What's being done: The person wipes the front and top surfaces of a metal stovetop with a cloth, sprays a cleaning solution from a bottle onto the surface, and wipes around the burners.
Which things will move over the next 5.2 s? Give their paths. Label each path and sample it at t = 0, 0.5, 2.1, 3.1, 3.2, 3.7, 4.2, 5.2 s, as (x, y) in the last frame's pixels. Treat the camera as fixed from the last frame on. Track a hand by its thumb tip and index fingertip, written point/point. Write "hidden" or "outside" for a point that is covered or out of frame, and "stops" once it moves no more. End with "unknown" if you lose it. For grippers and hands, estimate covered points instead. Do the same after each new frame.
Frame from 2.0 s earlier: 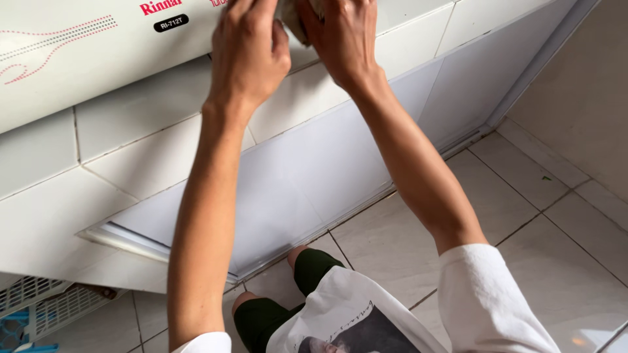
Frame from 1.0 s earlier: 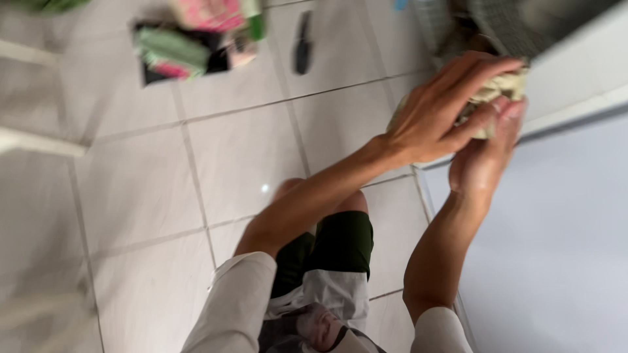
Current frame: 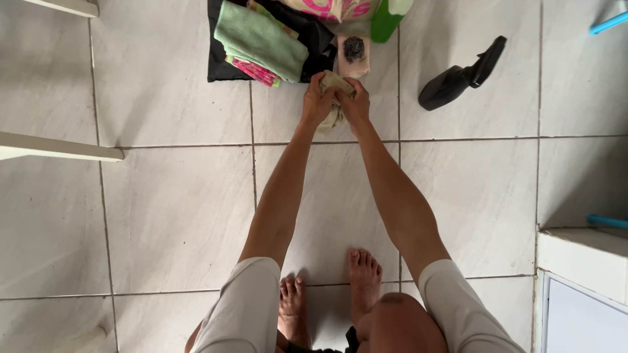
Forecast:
beige rag: (335, 98) (338, 222) stops
black spray bottle: (456, 80) (456, 80) (319, 78) (490, 345) outside outside outside outside
light green folded cloth: (260, 41) (260, 41) hidden outside hidden outside outside hidden
left hand: (333, 85)/(324, 70) (383, 70)/(383, 47) unknown
right hand: (336, 85)/(341, 77) (430, 71)/(438, 67) (304, 47)/(304, 32) outside outside outside outside outside

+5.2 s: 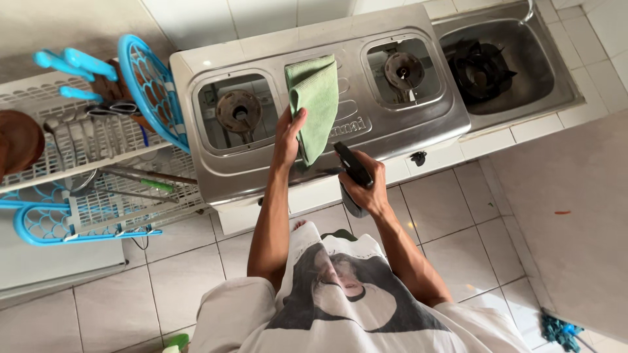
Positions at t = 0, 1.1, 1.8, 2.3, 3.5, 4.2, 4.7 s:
black spray bottle: (353, 181) (365, 175) (552, 167) (550, 34) (364, 35) (351, 32) (341, 39)
light green folded cloth: (314, 103) (343, 107) (489, 127) (417, 3) (267, 79) (275, 79) (187, 100)
left hand: (303, 115)/(305, 96) (332, 119)/(337, 113) (485, 120)/(483, 115) (423, 16)/outside (288, 84)/(274, 72) (284, 76)/(265, 59) (207, 104)/(192, 87)
right hand: (344, 177)/(342, 161) (356, 167)/(356, 158) (555, 162)/(569, 144) (547, 14)/(549, 2) outside outside (334, 9)/outside

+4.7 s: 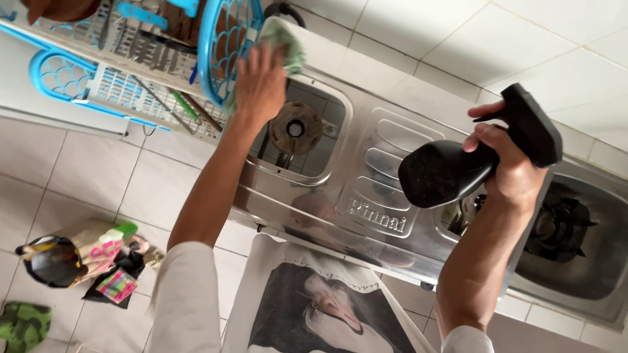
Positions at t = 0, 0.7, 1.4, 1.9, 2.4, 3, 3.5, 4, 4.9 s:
black spray bottle: (466, 159) (473, 174) outside outside (618, 305) (505, 220) (433, 179) (368, 214) (303, 189)
light green folded cloth: (270, 57) (260, 58) (460, 119) (517, 170) (445, 126) (410, 154) (362, 112) (309, 190) (271, 130)
left hand: (286, 74)/(284, 47) (273, 71)/(271, 46) (489, 137)/(504, 115) (539, 199)/(554, 189) (464, 144)/(478, 124) (432, 173)/(446, 148) (384, 121)/(372, 91) (336, 197)/(325, 170) (282, 136)/(274, 107)
right hand: (489, 126)/(491, 108) (493, 150)/(498, 130) outside outside (625, 281)/outside (533, 193)/(526, 175) (446, 147)/(441, 131) (371, 181)/(362, 163) (310, 158)/(307, 140)

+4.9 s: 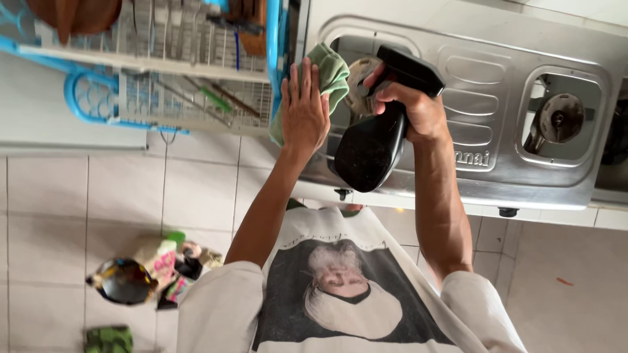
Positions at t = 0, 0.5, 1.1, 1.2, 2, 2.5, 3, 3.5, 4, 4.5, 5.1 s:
black spray bottle: (381, 129) (408, 119) (448, 122) (455, 131) (545, 127) (611, 161) outside outside (625, 274) (559, 265) (526, 281)
light green folded cloth: (314, 90) (333, 77) (357, 42) (357, 63) (414, 25) (496, 41) (558, 91) (546, 157) (492, 184) (547, 171) (564, 199)
left hand: (326, 94)/(314, 65) (338, 89)/(330, 62) (362, 60)/(356, 30) (362, 72)/(356, 41) (443, 40)/(452, 6) (520, 59)/(537, 26) (582, 116)/(603, 89) (572, 178)/(588, 150) (481, 200)/(526, 191) (551, 162)/(542, 155) (571, 181)/(553, 188)
right hand: (385, 95)/(378, 77) (419, 88)/(413, 69) (465, 93)/(461, 64) (472, 93)/(471, 58) (583, 93)/(582, 70) outside outside outside outside (575, 250)/(597, 234) (532, 263)/(543, 256)

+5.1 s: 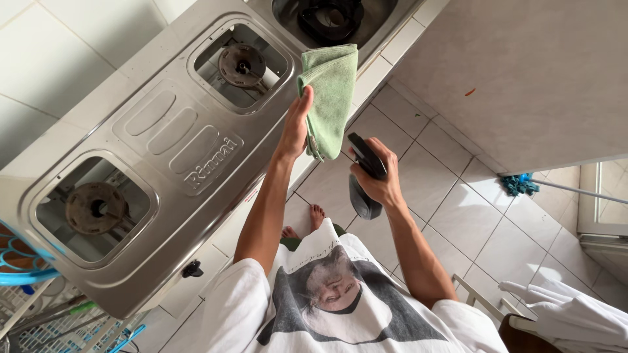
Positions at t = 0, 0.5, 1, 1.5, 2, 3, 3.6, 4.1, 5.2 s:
black spray bottle: (366, 183) (367, 188) (329, 179) (273, 146) (231, 125) (243, 104) (275, 94) (273, 83) (281, 81)
light green folded cloth: (329, 98) (278, 127) (198, 162) (193, 168) (160, 193) (151, 159) (121, 98) (137, 86) (162, 94)
left hand: (308, 92)/(322, 96) (261, 135)/(269, 128) (229, 148)/(205, 127) (223, 153)/(196, 135) (187, 167)/(153, 161) (180, 140)/(151, 123) (161, 84)/(132, 63) (168, 71)/(147, 51) (193, 78)/(171, 62)
right hand: (354, 169)/(355, 156) (365, 177)/(361, 153) (328, 170)/(317, 152) (267, 128)/(246, 124) (212, 93)/(191, 89) (228, 82)/(210, 72) (264, 79)/(244, 74) (262, 68)/(240, 61) (272, 69)/(250, 62)

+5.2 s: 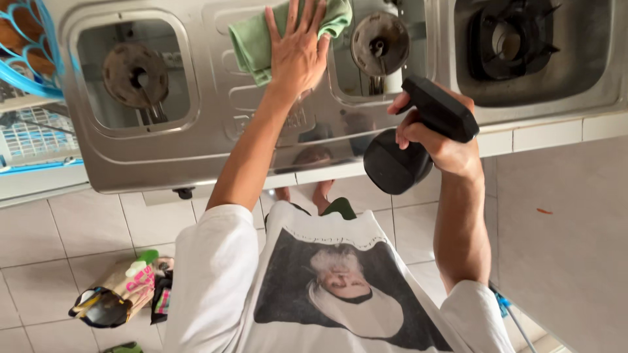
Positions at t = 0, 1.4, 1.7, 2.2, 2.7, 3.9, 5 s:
black spray bottle: (410, 147) (422, 189) (321, 196) (221, 208) (240, 191) (270, 180) (370, 186)
light green folded cloth: (287, 34) (368, 152) (271, 160) (156, 153) (198, 158) (90, 76) (275, 131)
left hand: (327, 45)/(321, 12) (399, 173)/(404, 145) (306, 170)/(292, 144) (183, 153)/(161, 130) (226, 164)/(214, 137) (92, 74)/(91, 63) (316, 135)/(301, 107)
right hand: (412, 129)/(401, 106) (425, 178)/(419, 161) (326, 183)/(310, 166) (221, 190)/(201, 175) (244, 177)/(225, 159) (275, 165)/(262, 146) (365, 174)/(356, 154)

